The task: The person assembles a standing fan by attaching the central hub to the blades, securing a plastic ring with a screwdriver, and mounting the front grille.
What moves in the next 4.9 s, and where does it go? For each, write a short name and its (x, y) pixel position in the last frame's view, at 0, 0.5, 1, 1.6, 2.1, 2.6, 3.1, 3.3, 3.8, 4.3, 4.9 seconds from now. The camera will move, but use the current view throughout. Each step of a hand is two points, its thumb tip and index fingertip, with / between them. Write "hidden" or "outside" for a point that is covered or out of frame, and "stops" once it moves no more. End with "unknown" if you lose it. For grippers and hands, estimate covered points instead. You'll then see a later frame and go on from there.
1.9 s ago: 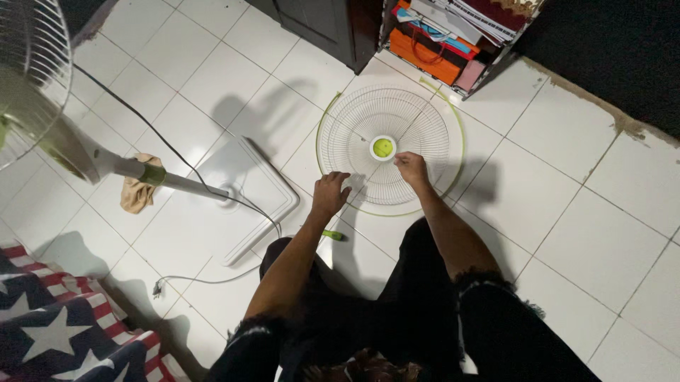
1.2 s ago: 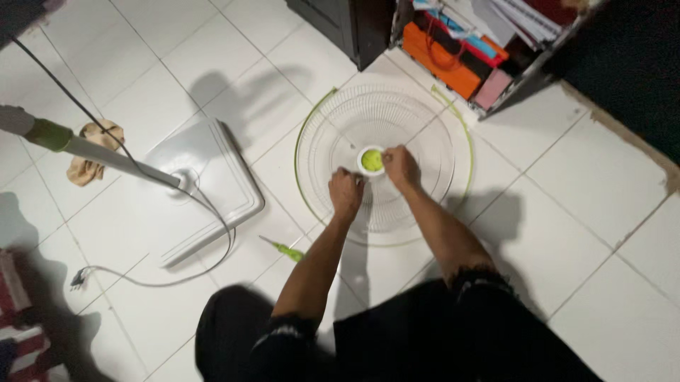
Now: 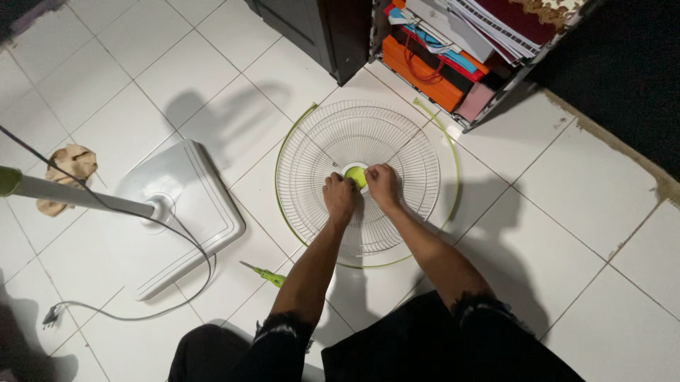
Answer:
green plastic ring: (363, 266) (363, 266) (363, 266) (363, 266) (363, 266) (363, 266) (363, 266) (363, 266) (363, 266) (363, 266) (383, 271)
small metal screw: hidden (376, 173) (377, 167) (347, 219) (333, 260) (325, 274) (327, 265) (321, 276) (315, 273) hidden hidden
left hand: (355, 186)/(350, 184) (357, 184)/(346, 184) (351, 160)/(357, 158) (332, 223)/(331, 209) (324, 263)/(327, 250) (321, 279)/(309, 262) (310, 284)/(298, 255) (319, 297)/(300, 253) (312, 284)/(311, 265) (307, 242)/(308, 234) (262, 175)/(265, 177)
right hand: (367, 172)/(369, 173) (375, 175)/(378, 174) (383, 160)/(377, 157) (358, 218)/(350, 216) (350, 260)/(341, 260) (332, 279)/(329, 271) (334, 273)/(331, 265) (329, 280)/(325, 273) (327, 279)/(317, 264) (381, 227)/(374, 217) (458, 211)/(479, 214)

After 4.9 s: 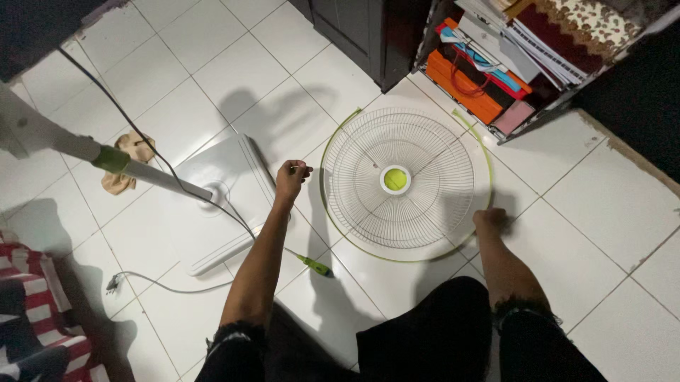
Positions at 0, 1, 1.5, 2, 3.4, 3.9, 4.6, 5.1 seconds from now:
green plastic ring: (404, 261) (369, 261) (309, 268) (248, 340) (292, 317) (309, 311) (276, 334) (240, 340)
left hand: (302, 164)/(304, 167) (302, 107)/(315, 115) (240, 148)/(258, 152) (103, 257)/(132, 262) (60, 304)/(81, 308) (94, 262)/(123, 263) (144, 279)/(169, 274) (94, 309)/(122, 301)
right hand: (482, 208)/(501, 212) (401, 158)/(387, 174) (281, 286)/(283, 282) (311, 266)/(321, 247) (375, 98)/(368, 116) (332, 199)/(347, 214) (220, 330)/(224, 301) (178, 323)/(181, 288)

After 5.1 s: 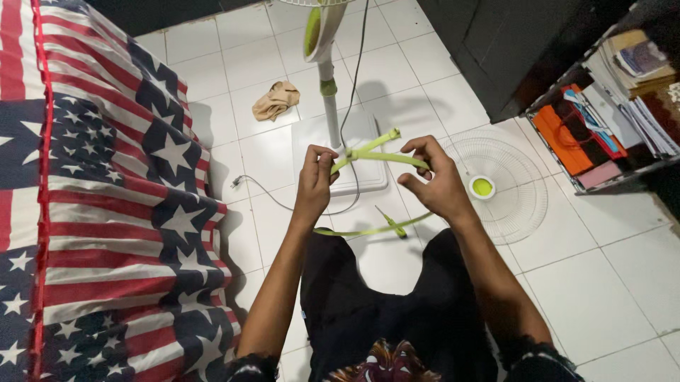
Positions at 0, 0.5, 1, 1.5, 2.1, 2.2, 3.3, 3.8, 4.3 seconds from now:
green plastic ring: (363, 232) (374, 222) (396, 231) (400, 186) (322, 348) (333, 348) (345, 345) (348, 361) (341, 357)
left hand: (326, 153)/(334, 159) (347, 148)/(356, 151) (371, 143)/(382, 139) (393, 147)/(396, 147) (377, 140)/(382, 144) (379, 137)/(385, 141) (397, 148)/(402, 147) (393, 146)/(390, 147) (388, 149)/(383, 142)
right hand: (398, 169)/(407, 150) (412, 142)/(408, 142) (430, 143)/(428, 137) (428, 155)/(440, 137) (418, 126)/(406, 131) (412, 131)/(400, 136) (402, 145)/(399, 151) (399, 148)/(396, 153) (398, 149)/(393, 153)

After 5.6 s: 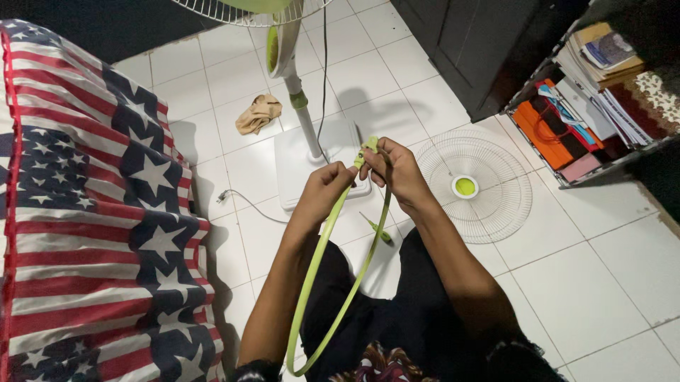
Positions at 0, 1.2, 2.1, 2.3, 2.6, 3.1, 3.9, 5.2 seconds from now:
green plastic ring: (297, 372) (325, 347) (331, 321) (340, 309) (338, 311) (330, 317) (327, 319) (338, 265)
left hand: (353, 168)/(353, 186) (363, 170)/(351, 190) (351, 167)/(345, 178) (354, 175)/(345, 176) (361, 181)/(351, 179) (364, 185)/(363, 165) (338, 140)/(340, 141) (362, 167)/(355, 141)
right hand: (365, 151)/(363, 158) (365, 163)/(370, 159) (381, 155)/(381, 151) (393, 165)/(386, 160) (395, 147)/(386, 159) (367, 158)/(359, 166) (367, 155)/(371, 150) (372, 154)/(375, 152)

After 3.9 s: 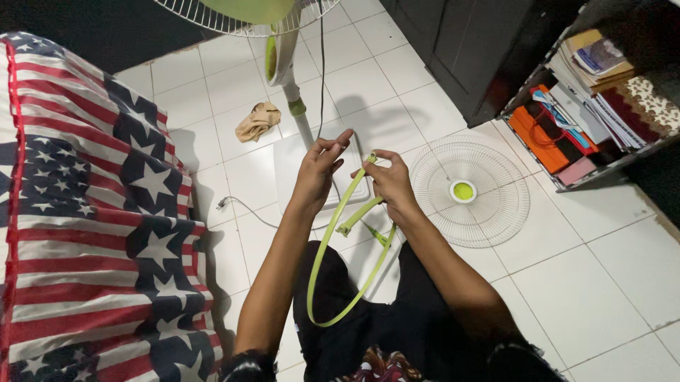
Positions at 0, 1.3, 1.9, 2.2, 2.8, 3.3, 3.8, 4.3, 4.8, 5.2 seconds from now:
green plastic ring: (327, 324) (338, 270) (354, 257) (353, 261) (343, 257) (343, 257) (343, 255) (343, 232) (358, 244) (361, 255)
small metal screw: hidden hidden (429, 148) (425, 157) (429, 169) (426, 166) (416, 161) (377, 164) (360, 160) (357, 162)
left hand: (337, 146)/(339, 146) (361, 172)/(353, 147) (344, 175)/(333, 159) (355, 181)/(340, 165) (344, 167)/(335, 161) (340, 167)/(344, 160) (353, 177)/(343, 160) (348, 172)/(339, 166) (336, 173)/(331, 169) (352, 178)/(339, 169)
right hand: (365, 160)/(369, 156) (370, 159)/(373, 158) (431, 152)/(435, 153) (427, 162)/(431, 163) (430, 173)/(433, 174) (427, 170)/(429, 172) (417, 165)/(420, 167) (379, 170)/(385, 167) (364, 166)/(369, 163) (361, 168)/(366, 165)

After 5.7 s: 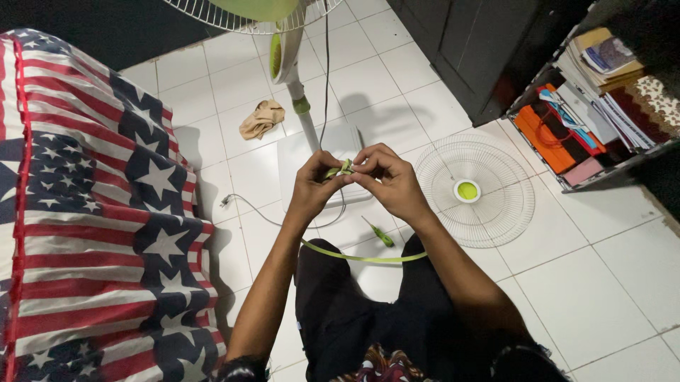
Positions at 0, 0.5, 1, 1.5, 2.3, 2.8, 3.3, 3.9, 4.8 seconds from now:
green plastic ring: (365, 259) (364, 264) (365, 262) (366, 267) (379, 256) (379, 253) (370, 245) (362, 231) (349, 254)
small metal screw: (352, 167) (355, 170) (358, 173) (361, 176) (348, 179) (349, 182) (353, 173) (351, 170) (349, 177)
left hand: (350, 178)/(339, 170) (351, 185)/(342, 180) (355, 188)/(345, 184) (351, 189)/(343, 185) (337, 186)/(328, 184) (340, 188)/(331, 188) (343, 182)/(337, 181) (341, 178)/(339, 176) (341, 183)/(351, 166)
right hand: (355, 178)/(360, 178) (359, 184)/(367, 180) (360, 184)/(368, 178) (369, 182)/(375, 175) (354, 185)/(365, 185) (353, 185)/(363, 185) (359, 177)/(364, 176) (358, 171)/(362, 170) (355, 182)/(354, 176)

